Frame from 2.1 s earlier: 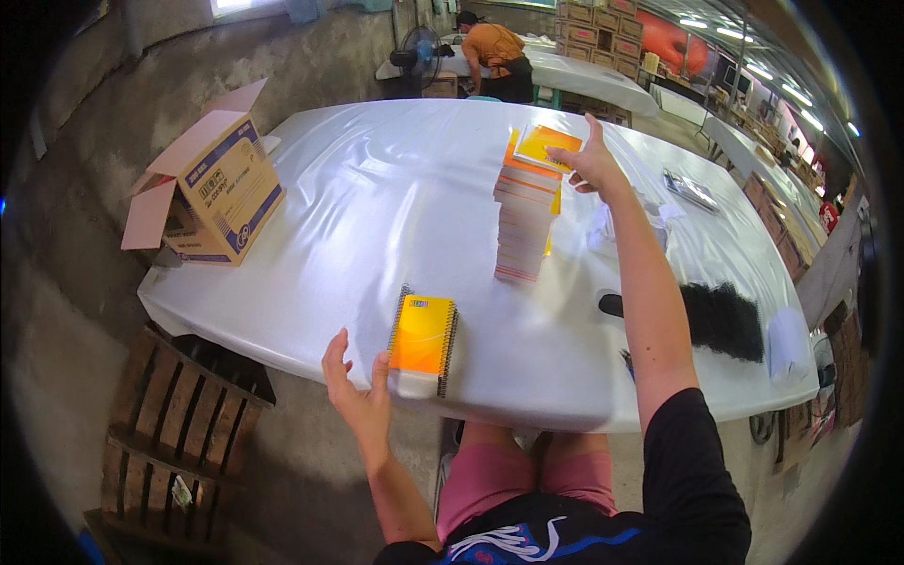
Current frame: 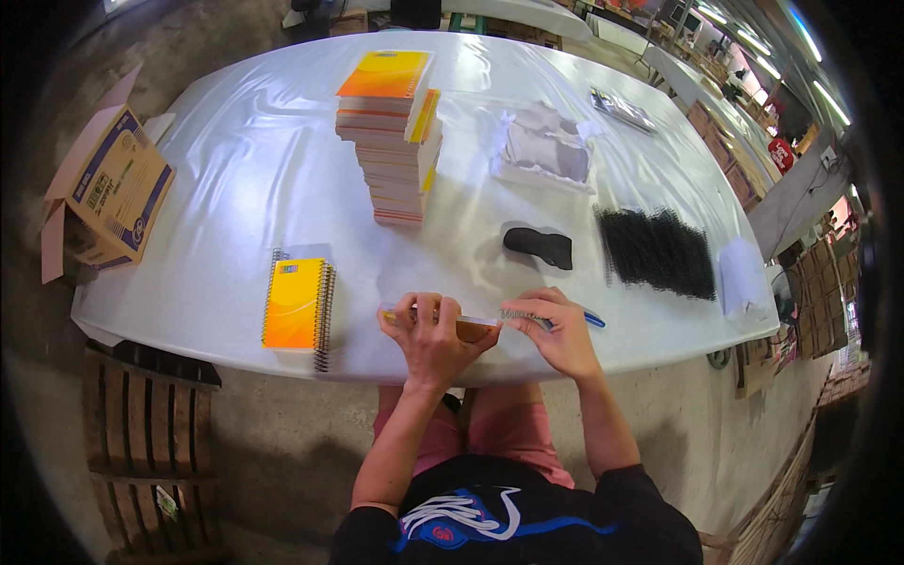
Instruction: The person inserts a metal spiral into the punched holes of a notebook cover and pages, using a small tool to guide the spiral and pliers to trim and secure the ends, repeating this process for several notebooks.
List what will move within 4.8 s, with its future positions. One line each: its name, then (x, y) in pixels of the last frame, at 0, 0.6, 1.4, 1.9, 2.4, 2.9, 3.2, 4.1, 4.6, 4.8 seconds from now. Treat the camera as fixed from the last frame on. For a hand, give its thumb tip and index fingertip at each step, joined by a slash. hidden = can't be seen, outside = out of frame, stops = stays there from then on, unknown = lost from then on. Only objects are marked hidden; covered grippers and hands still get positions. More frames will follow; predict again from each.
yellow-orange notebook: (452, 328) (447, 320) (453, 324) (452, 331) (457, 328) (460, 323) (446, 320) (458, 292) (468, 307) (462, 308)
black rubber pad tool: (538, 247) (538, 247) (537, 253) (504, 307) (510, 292) (501, 290) (450, 310) (530, 251) stops
blue-handled pliers: (582, 315) (582, 315) (582, 315) (582, 315) (582, 315) (582, 315) (582, 315) (551, 324) (501, 350) (497, 352)
black metal spiral coil: (527, 318) (520, 332) (531, 345) (535, 346) (514, 337) (496, 326) (481, 325) (459, 282) (474, 300) (474, 297)
left hand: (491, 324)/(453, 314) (493, 332)/(455, 298) (491, 334)/(454, 317) (488, 340)/(456, 323) (478, 338)/(450, 315) (474, 327)/(417, 288) (473, 327)/(416, 284) (442, 304)/(430, 288) (455, 319)/(436, 301) (455, 325)/(441, 311)
right hand: (512, 323)/(505, 306) (510, 330)/(500, 302) (541, 270)/(527, 254) (510, 317)/(496, 311) (507, 307)/(490, 296) (487, 300)/(471, 290) (469, 294)/(452, 287) (548, 341)/(558, 308) (493, 368)/(491, 329) (490, 370)/(487, 331)

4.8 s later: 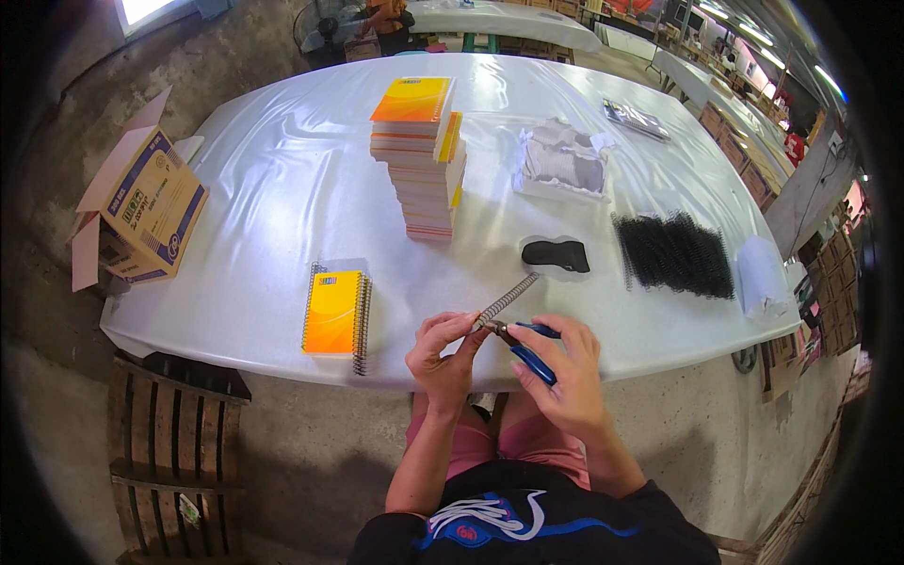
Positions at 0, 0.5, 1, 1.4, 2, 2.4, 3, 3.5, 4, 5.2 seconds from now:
yellow-orange notebook: (492, 312) (475, 297) (387, 309) (334, 306) stops
yellow-orange notebook: (412, 100) (412, 100) (412, 100) (412, 100) (412, 100) (419, 102) (409, 108) (435, 123) (463, 133) (505, 94)
tall stack of unbound notebooks: (422, 177) (422, 177) (422, 177) (422, 177) (422, 177) (422, 177) (422, 177) (444, 194) (469, 216) (469, 216)
blue-handled pliers: (524, 343) (500, 373) (558, 322) stops
black metal spiral coil: (503, 301) (494, 287) (369, 289) (311, 300) (306, 308) stops
left hand: (485, 329)/(472, 315) (473, 327)/(462, 322) (336, 344)/(326, 330) (305, 346)/(288, 332) (286, 364)/(270, 356) (286, 355)/(263, 343) (362, 168)/(395, 187) (416, 197)/(430, 202) (421, 142)/(386, 121) (443, 135)/(418, 111)
right hand: (519, 368)/(515, 331) (516, 385)/(491, 353) (470, 316)/(482, 263) (349, 285)/(343, 257) (421, 101)/(467, 55) (417, 111)/(459, 65) (485, 160)/(469, 190) (481, 190)/(452, 193) (507, 93)/(496, 123) (517, 91)/(506, 80)

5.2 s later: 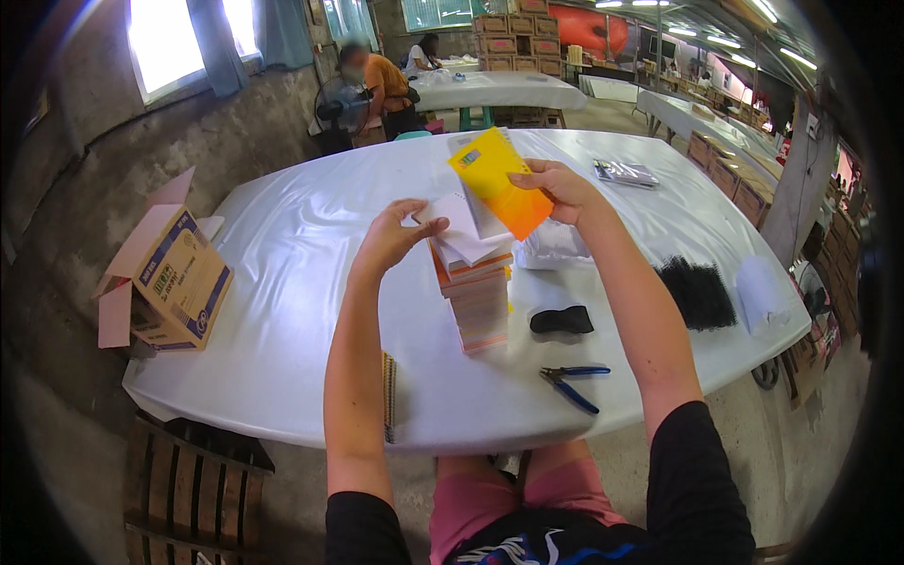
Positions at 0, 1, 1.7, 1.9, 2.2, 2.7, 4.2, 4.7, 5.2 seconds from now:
yellow-orange notebook: (500, 182) hidden (508, 413) (507, 410) (504, 404) (499, 406) (501, 401) (502, 399) (508, 405)
black rubber pad tool: (561, 321) (561, 321) (561, 321) (561, 321) (561, 321) (561, 321) (561, 321) (550, 321) (576, 372)
black metal spiral coil: hidden hidden hidden hidden (631, 290) (571, 384) (566, 391) (572, 394) (573, 395)
left hand: (450, 226)/(427, 204) (502, 417)/(469, 379) (524, 416)/(503, 395) (538, 404)/(513, 397) (541, 402)/(516, 397) (543, 398)/(510, 398) (535, 404)/(508, 391) (534, 401)/(507, 388) (536, 406)/(505, 396)
right hand: (509, 179)/(500, 168) (493, 404)/(470, 387) (571, 384)/(558, 352) (617, 301)/(624, 282) (639, 293)/(634, 282) (568, 385)/(559, 375) (559, 399)/(549, 376) (567, 346)/(554, 322) (563, 376)/(551, 370)

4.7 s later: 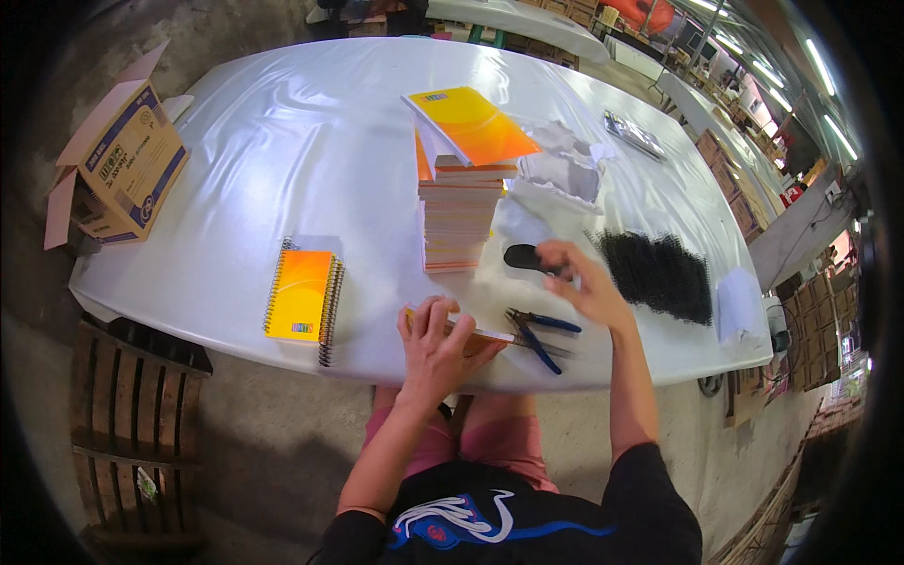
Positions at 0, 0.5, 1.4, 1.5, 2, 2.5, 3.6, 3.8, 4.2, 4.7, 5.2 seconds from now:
black rubber pad tool: (534, 258) (551, 325) (487, 270) (487, 270) (495, 275) (531, 368) (500, 349) (500, 329) (465, 299) (531, 279) (531, 279)
blue-handled pliers: (534, 331) (534, 331) (534, 331) (534, 331) (534, 331) (534, 331) (534, 331) (534, 331) (534, 331) (534, 331) (510, 359)
black metal spiral coil: (541, 347) (541, 350) (541, 362) (529, 362) (534, 363) (540, 378) (505, 361) (493, 349) (476, 341) (459, 303) (471, 316)
left hand: (497, 345)/(469, 324) (498, 351)/(466, 332) (495, 354)/(464, 335) (491, 356)/(461, 337) (494, 356)/(459, 335) (489, 359)/(459, 338) (479, 351)/(432, 313) (477, 351)/(426, 302) (474, 351)/(421, 300) (440, 315)/(431, 308) (456, 330)/(438, 317)
right hand: (546, 292)/(538, 261) (535, 325)/(524, 314) (520, 351)/(507, 349) (513, 330)/(501, 312) (515, 297)/(505, 264) (520, 345)/(510, 341) (494, 336)/(476, 327) (485, 324)/(471, 314) (459, 323)/(443, 308) (532, 340)/(544, 301) (500, 383)/(502, 348)

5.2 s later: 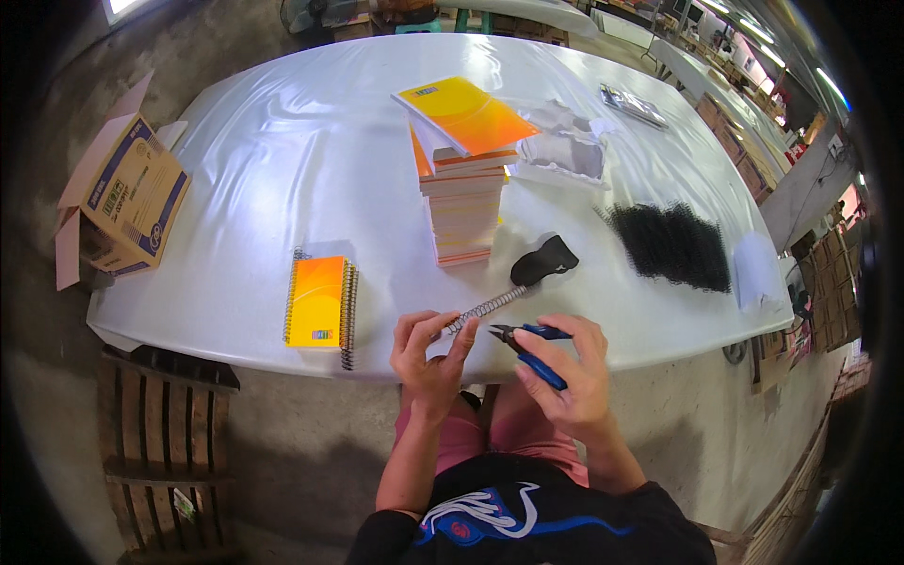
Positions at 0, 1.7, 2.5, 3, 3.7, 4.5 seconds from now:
yellow-orange notebook: (477, 315) (315, 339) (323, 302) (315, 300) stops
yellow-orange notebook: (465, 116) (465, 116) (465, 116) (471, 116) (494, 109) (547, 301)
blue-handled pliers: (530, 346) (566, 327) stops
black metal spiral coil: (486, 307) (318, 298) (358, 307) hidden hidden hidden
left hand: (473, 322)/(453, 312) (250, 348)/(229, 326) (304, 331)/(287, 317) (380, 295)/(348, 265) (430, 85)/(423, 54) (439, 268)/(412, 259)
right hand: (522, 371)/(520, 336) (303, 332)/(250, 278) (330, 267)/(306, 222) (486, 116)/(522, 130) (517, 118)/(543, 132) (574, 308)/(564, 292)

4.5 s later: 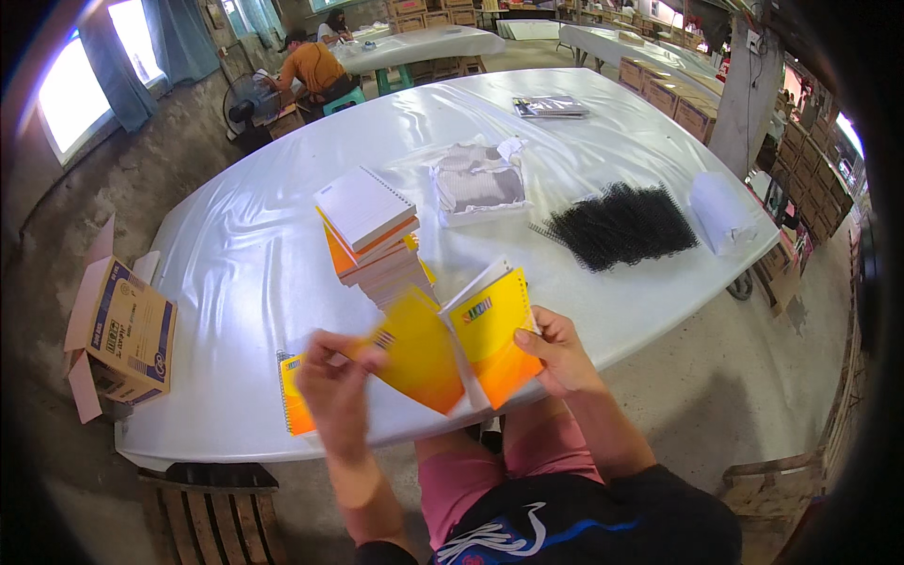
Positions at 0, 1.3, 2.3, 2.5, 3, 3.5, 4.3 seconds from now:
yellow-orange notebook: (494, 335) (469, 375) (443, 380) (444, 376) (449, 379) (454, 394) (454, 392)
black rubber pad tool: (490, 297) (490, 297) (490, 297) (490, 297) (490, 297) (478, 238) (509, 377)
black metal spiral coil: hidden hidden (513, 364) (507, 364) (514, 354) (541, 383) (532, 383)
loose yellow-orange cover sheet: (414, 350) (362, 210) stops
left hand: (369, 345)/(346, 344) (516, 365)/(473, 367) (494, 371)/(459, 369) (495, 373)/(456, 364) (483, 375)/(453, 368) (487, 387)/(451, 377) (488, 391)/(448, 387)
right hand: (513, 334)/(501, 324) (571, 225)/(553, 198) (506, 371)/(484, 360) (510, 379)/(486, 357) (512, 363)/(493, 354) (520, 278)/(489, 259) (512, 381)/(492, 376)

